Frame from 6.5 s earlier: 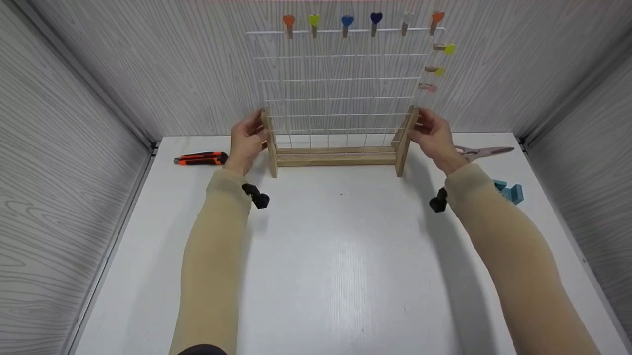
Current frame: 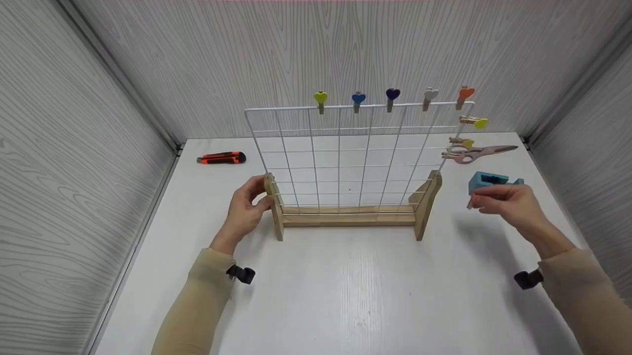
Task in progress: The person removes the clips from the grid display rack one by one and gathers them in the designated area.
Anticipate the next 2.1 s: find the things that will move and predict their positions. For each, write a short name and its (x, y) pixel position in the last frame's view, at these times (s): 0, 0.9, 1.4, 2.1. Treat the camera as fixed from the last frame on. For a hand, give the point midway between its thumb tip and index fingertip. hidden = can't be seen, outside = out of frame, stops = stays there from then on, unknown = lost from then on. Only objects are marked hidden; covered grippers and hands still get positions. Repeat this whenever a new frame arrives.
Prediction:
orange heart clip: (472, 200) (455, 224) stops
right hand: (466, 191) (450, 212) (457, 201) (411, 195)

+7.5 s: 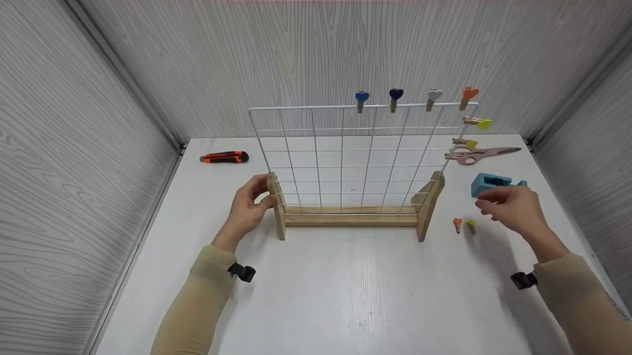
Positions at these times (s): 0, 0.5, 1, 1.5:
right hand: (471, 195) (481, 160) (462, 105) (391, 75)

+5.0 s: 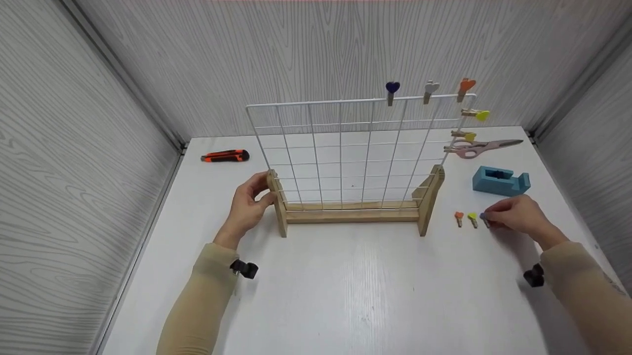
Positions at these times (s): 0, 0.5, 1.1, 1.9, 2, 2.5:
right hand: (481, 209) (485, 193) (495, 123) (401, 75) (393, 79) (390, 80)

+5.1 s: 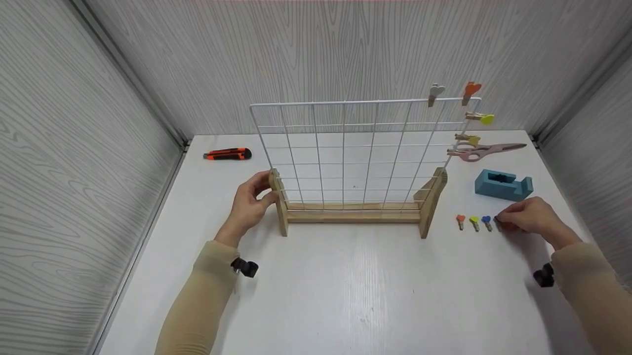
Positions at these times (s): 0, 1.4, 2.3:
right hand: (496, 212) (498, 147) (436, 81)

